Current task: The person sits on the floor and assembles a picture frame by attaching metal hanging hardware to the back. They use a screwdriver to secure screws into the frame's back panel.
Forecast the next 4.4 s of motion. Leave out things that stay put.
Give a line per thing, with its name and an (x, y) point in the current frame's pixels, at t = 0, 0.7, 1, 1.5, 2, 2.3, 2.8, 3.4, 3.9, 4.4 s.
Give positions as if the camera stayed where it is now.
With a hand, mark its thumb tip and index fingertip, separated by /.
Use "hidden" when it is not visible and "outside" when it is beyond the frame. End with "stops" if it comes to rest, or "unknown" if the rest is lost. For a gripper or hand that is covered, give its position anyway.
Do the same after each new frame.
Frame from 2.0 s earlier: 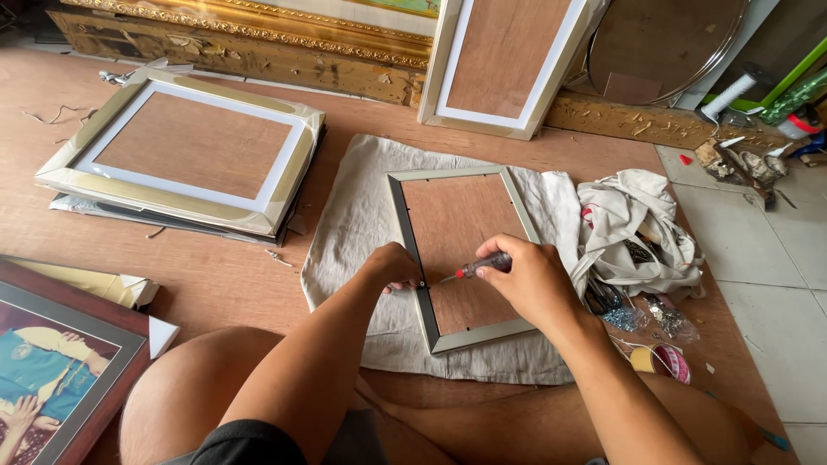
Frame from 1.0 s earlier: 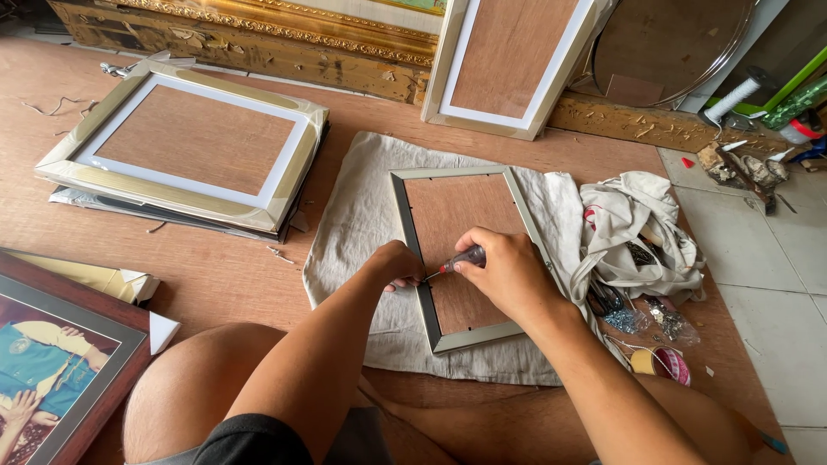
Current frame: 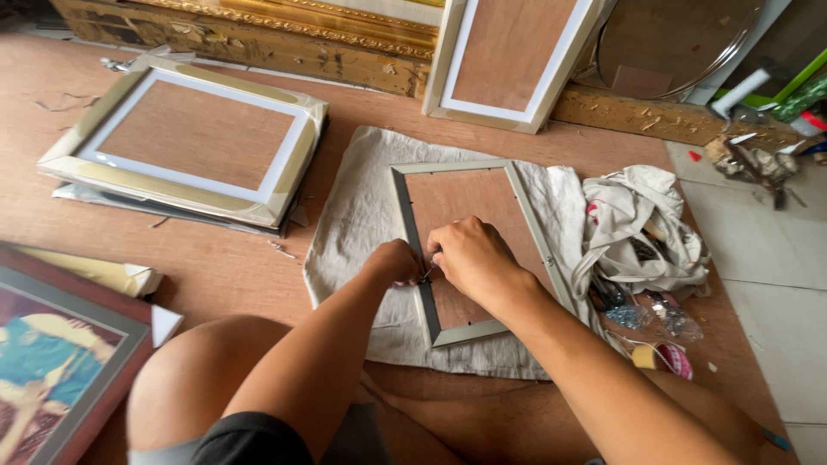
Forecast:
screwdriver with dark and red handle: (434, 266) (438, 268) (441, 266) (438, 264) (434, 266) (434, 256) (450, 254) stops
right hand: (437, 259)/(435, 261) (447, 267)/(438, 273) (434, 244)/(456, 247) (437, 237)/(453, 256) (429, 251)/(446, 268) (452, 260)/(421, 241) (468, 262)/(448, 240) (468, 254)/(440, 253) (469, 249)/(438, 251) (452, 258)/(459, 239)

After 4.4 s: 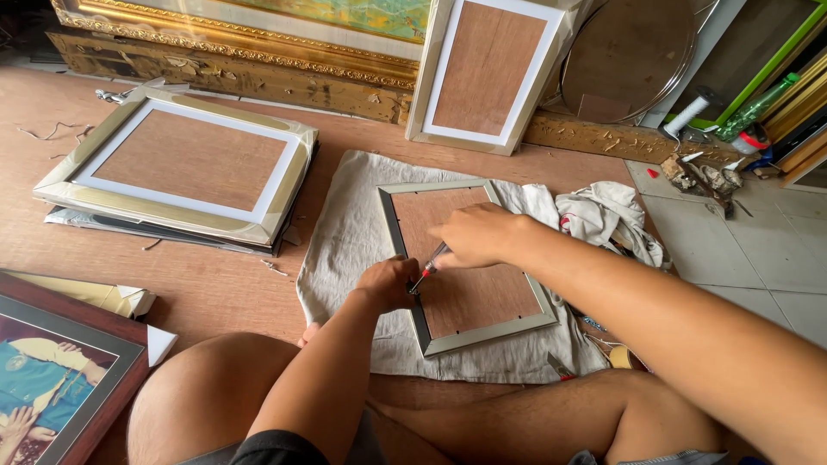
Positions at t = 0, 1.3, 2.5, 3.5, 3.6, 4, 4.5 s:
screwdriver with dark and red handle: (433, 262) (424, 277) (427, 270) stops
right hand: (438, 265)/(443, 248) (445, 266)/(434, 275) (440, 266)/(439, 263) (440, 265)/(411, 245) (446, 255)/(428, 260) (431, 260)/(443, 272) (433, 246)/(439, 262)

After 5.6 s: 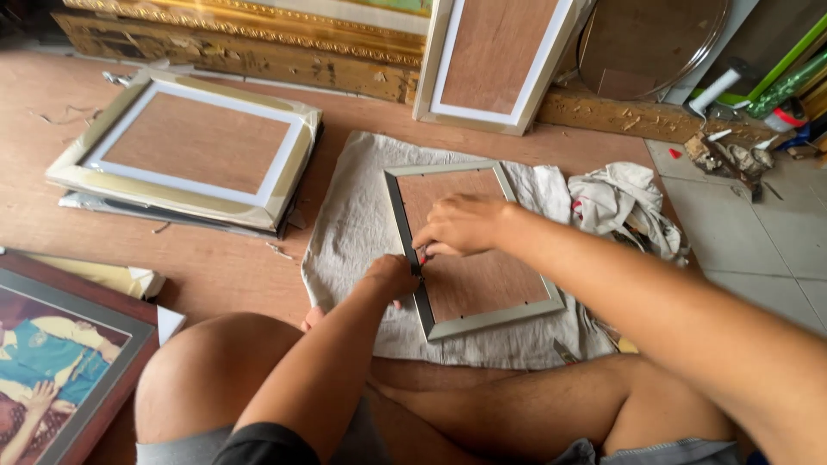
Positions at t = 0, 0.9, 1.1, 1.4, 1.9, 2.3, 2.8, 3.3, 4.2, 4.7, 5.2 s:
left hand: (418, 288)/(404, 282) (427, 289)/(412, 305) (425, 285)/(412, 301) stops
right hand: (429, 251)/(423, 250) (429, 236)/(440, 237) (450, 230)/(423, 229) (432, 228)/(443, 241) (419, 259)/(421, 260) (436, 238)/(402, 228) (425, 238)/(432, 238) (430, 244)/(428, 242) (417, 244)/(413, 237) (419, 251)/(415, 249) (435, 229)/(428, 241)

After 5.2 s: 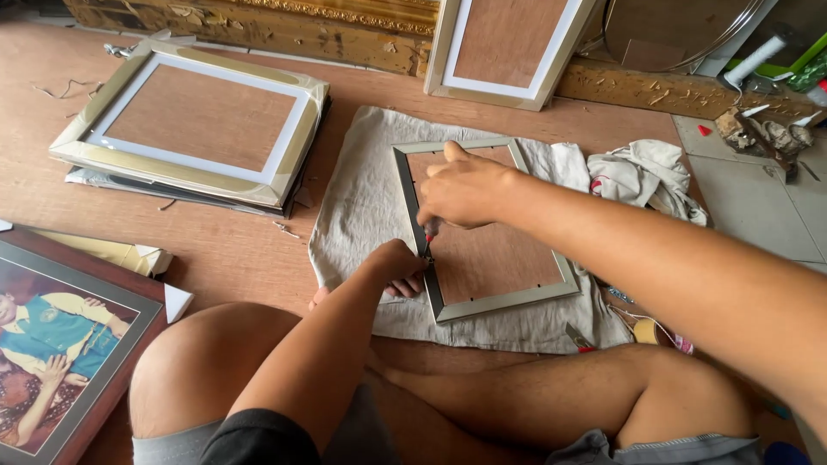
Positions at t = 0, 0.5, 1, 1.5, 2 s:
right hand: (446, 211)/(438, 223) (432, 221)/(436, 221) (441, 235)/(439, 225) (442, 214)/(439, 227) (421, 220)/(432, 219)

